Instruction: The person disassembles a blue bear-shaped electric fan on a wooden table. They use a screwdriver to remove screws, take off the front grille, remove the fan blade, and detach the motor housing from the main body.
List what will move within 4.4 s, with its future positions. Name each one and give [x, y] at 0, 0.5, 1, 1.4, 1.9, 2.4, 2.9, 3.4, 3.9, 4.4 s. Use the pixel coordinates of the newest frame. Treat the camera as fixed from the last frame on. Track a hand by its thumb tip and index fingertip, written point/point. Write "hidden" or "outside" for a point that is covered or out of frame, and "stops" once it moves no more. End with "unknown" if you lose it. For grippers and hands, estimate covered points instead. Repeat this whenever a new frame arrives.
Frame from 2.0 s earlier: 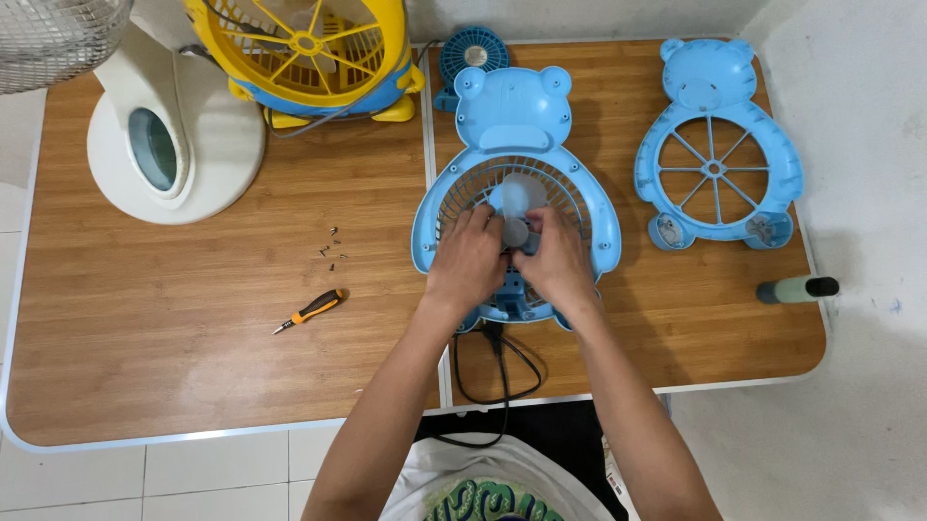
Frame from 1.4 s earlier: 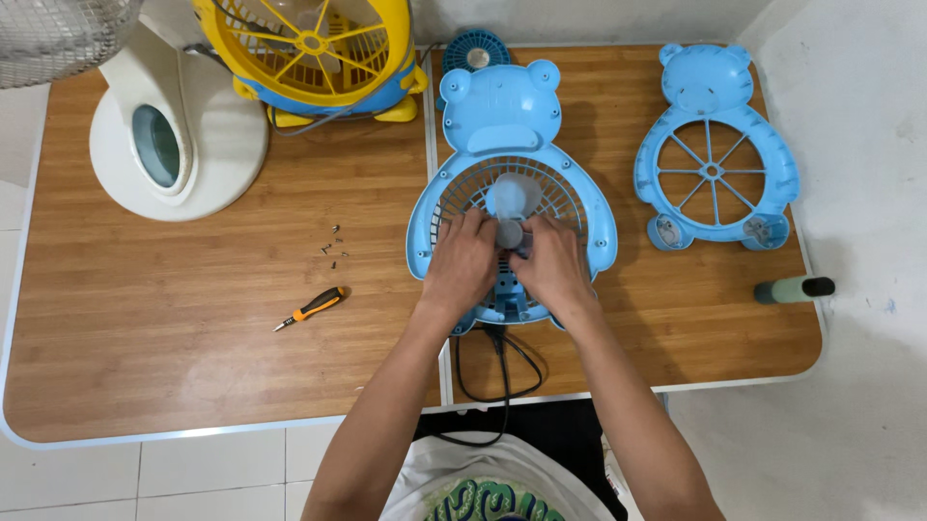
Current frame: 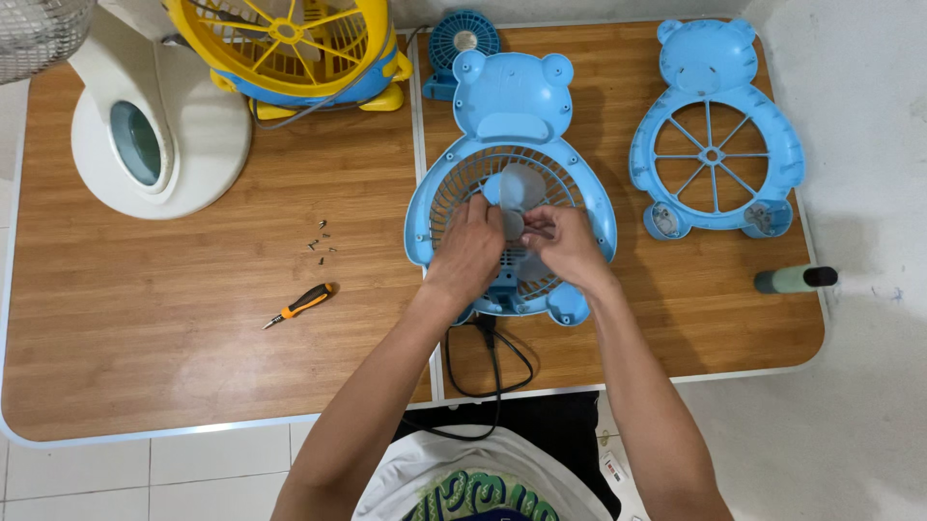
left hand: [482, 250]/[491, 222] [495, 244]/[497, 221] [507, 250]/[492, 222] [511, 254]/[493, 216] [509, 251]/[492, 222] [509, 256]/[494, 223] [514, 254]/[496, 222] [510, 253]/[495, 228] [511, 253]/[494, 225] [495, 250]/[486, 226]
right hand: [525, 241]/[520, 225] [529, 238]/[519, 221] [516, 231]/[520, 225] [518, 229]/[519, 222] [516, 231]/[519, 222] [520, 231]/[522, 225] [518, 229]/[521, 225] [519, 229]/[517, 223] [524, 251]/[518, 222] [507, 248]/[507, 222]

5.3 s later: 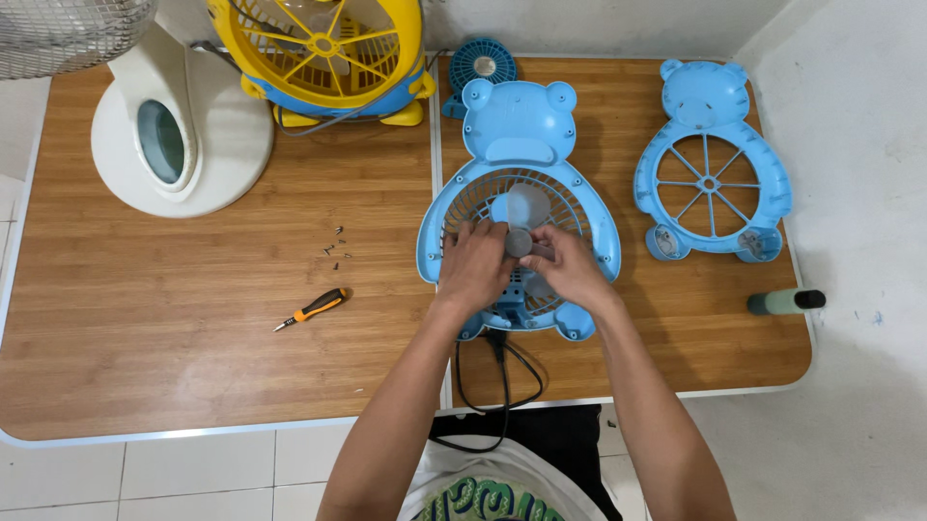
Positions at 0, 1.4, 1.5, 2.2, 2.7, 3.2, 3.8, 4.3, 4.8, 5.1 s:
translucent three-blade fan propeller: [519, 242] [521, 240] [523, 242] [520, 240] [520, 241] [520, 233] [430, 223] [315, 225] [269, 235] [262, 243]
left hand: [512, 262]/[503, 237] [516, 274]/[502, 238] [517, 273]/[503, 241] [494, 260]/[497, 240] [504, 254]/[503, 230] [510, 251]/[503, 224] [435, 247]/[396, 198] [314, 248]/[294, 205] [263, 254]/[249, 215] [255, 262]/[245, 224]
right hand: [521, 260]/[521, 242] [527, 260]/[527, 242] [527, 258]/[527, 235] [521, 260]/[525, 241] [522, 261]/[532, 245] [518, 254]/[525, 231] [461, 226]/[464, 222] [344, 238]/[341, 223] [300, 259]/[301, 238] [292, 269]/[292, 253]

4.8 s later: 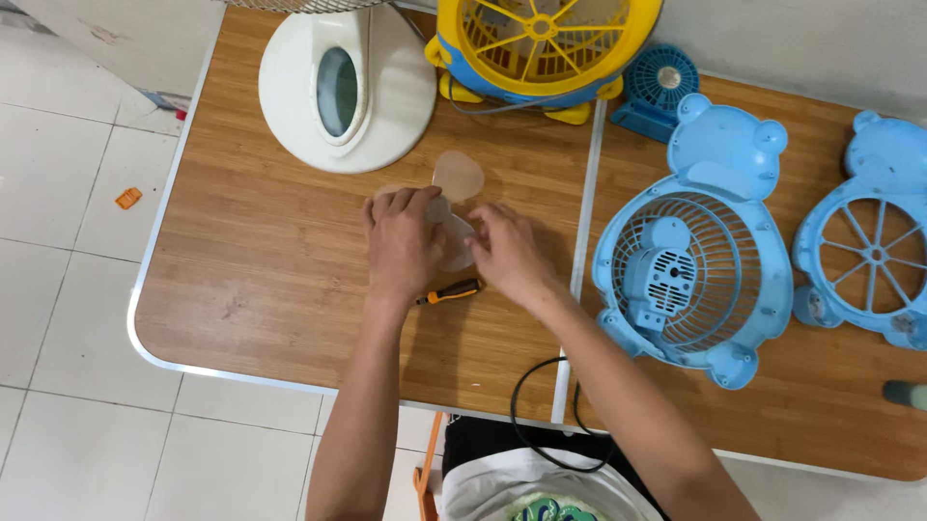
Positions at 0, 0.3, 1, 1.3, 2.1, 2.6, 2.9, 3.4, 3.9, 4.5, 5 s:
translucent three-blade fan propeller: [437, 210] [422, 215] [417, 205] stops
orange and black screwdriver: [445, 294] [445, 294] [445, 294] [472, 292] [595, 237] [718, 237] [707, 245] [679, 247] [675, 271] [727, 245] [718, 230]
blue bear-shaped fan body with motor and cord: [698, 246] [698, 246] [698, 246] [698, 246] [698, 246] [698, 246] [706, 244] [707, 244] [701, 265] [710, 276] [700, 271]
left hand: [437, 230]/[436, 189] [417, 234]/[417, 194] [446, 268]/[453, 236] [461, 311]/[464, 288] [610, 258]/[593, 230] [725, 259]/[725, 226] [710, 260]/[711, 235] [693, 260]/[689, 235] [690, 283]/[680, 271] [732, 260]/[749, 220] [731, 243]/[750, 217]
right hand: [469, 241]/[471, 220] [454, 250]/[456, 232] [477, 261]/[488, 257] [484, 290]/[496, 281] [605, 288]/[617, 262] [742, 280]/[754, 256] [672, 327]/[709, 244] [672, 325]/[706, 249] [665, 346]/[700, 267] [750, 292]/[758, 255] [730, 262]/[716, 234]

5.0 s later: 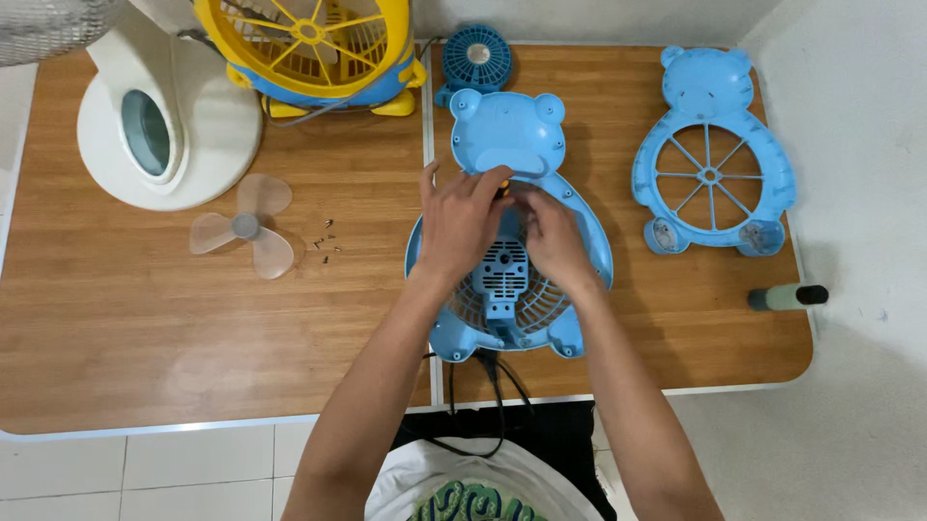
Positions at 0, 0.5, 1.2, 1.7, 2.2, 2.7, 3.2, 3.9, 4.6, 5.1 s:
right hand: [532, 217]/[513, 193] [527, 220]/[510, 197] [516, 220]/[503, 200] [513, 208]/[508, 192] [511, 203]/[506, 186] stops

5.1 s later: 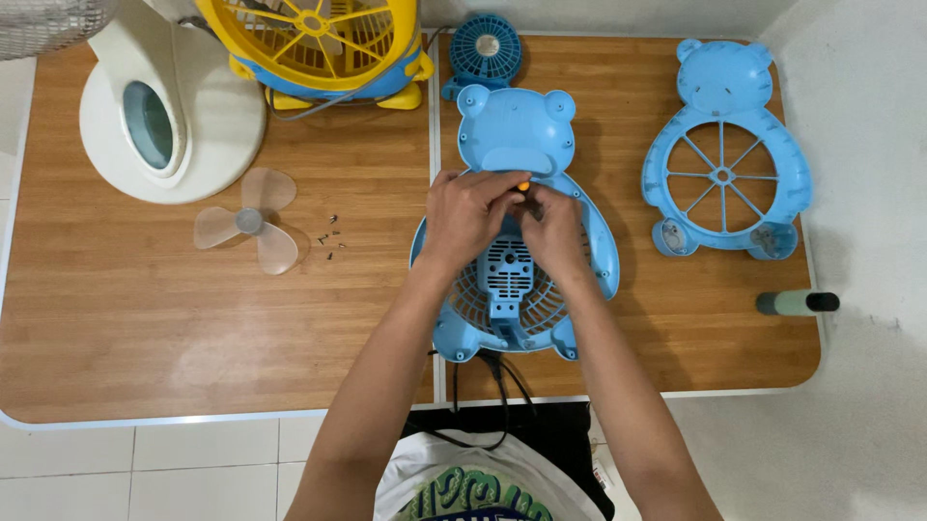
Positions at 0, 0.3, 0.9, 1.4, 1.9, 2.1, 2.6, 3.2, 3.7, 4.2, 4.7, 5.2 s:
left hand: [520, 195]/[526, 174] [525, 194]/[514, 170] [527, 190]/[528, 174] [541, 198]/[511, 183] [526, 192]/[527, 177] [535, 194]/[524, 180] [525, 191]/[537, 168] [533, 198]/[503, 185] [517, 189]/[523, 174] [526, 189]/[517, 164] [533, 197]/[512, 182] [518, 192]/[526, 172]

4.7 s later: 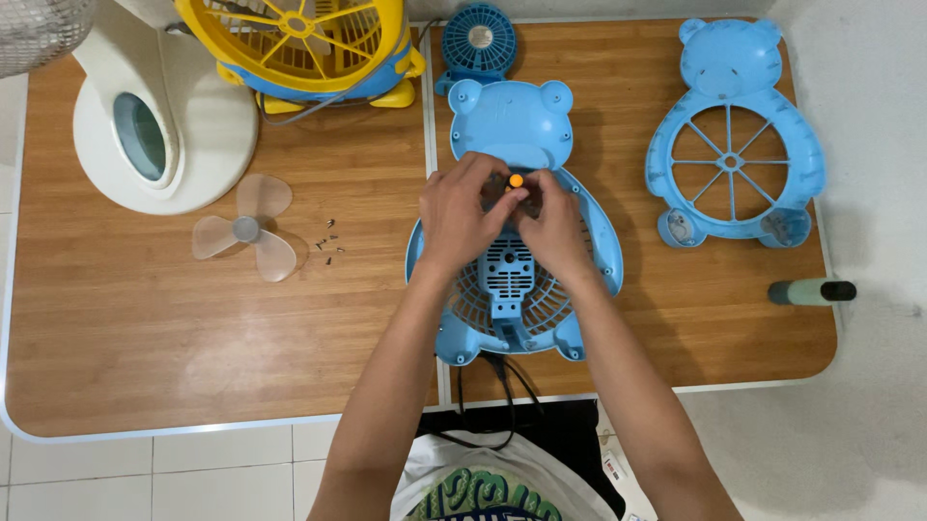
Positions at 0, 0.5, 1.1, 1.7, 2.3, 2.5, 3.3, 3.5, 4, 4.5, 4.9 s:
left hand: [527, 193]/[505, 179] [511, 189]/[519, 168] [514, 197]/[520, 160] [520, 194]/[511, 165] [524, 196]/[505, 170] [513, 198]/[518, 164] [520, 201]/[520, 174] [521, 198]/[513, 176] [516, 192]/[505, 172] [513, 190]/[501, 173] [508, 189]/[494, 172]
right hand: [511, 200]/[520, 185] [523, 199]/[513, 177] [521, 200]/[514, 183] [520, 201]/[515, 184] [523, 202]/[518, 184] [525, 203]/[515, 183] [521, 203]/[513, 185] [521, 203]/[514, 184] [521, 206]/[520, 192] [510, 209]/[506, 203] [502, 209]/[498, 194]

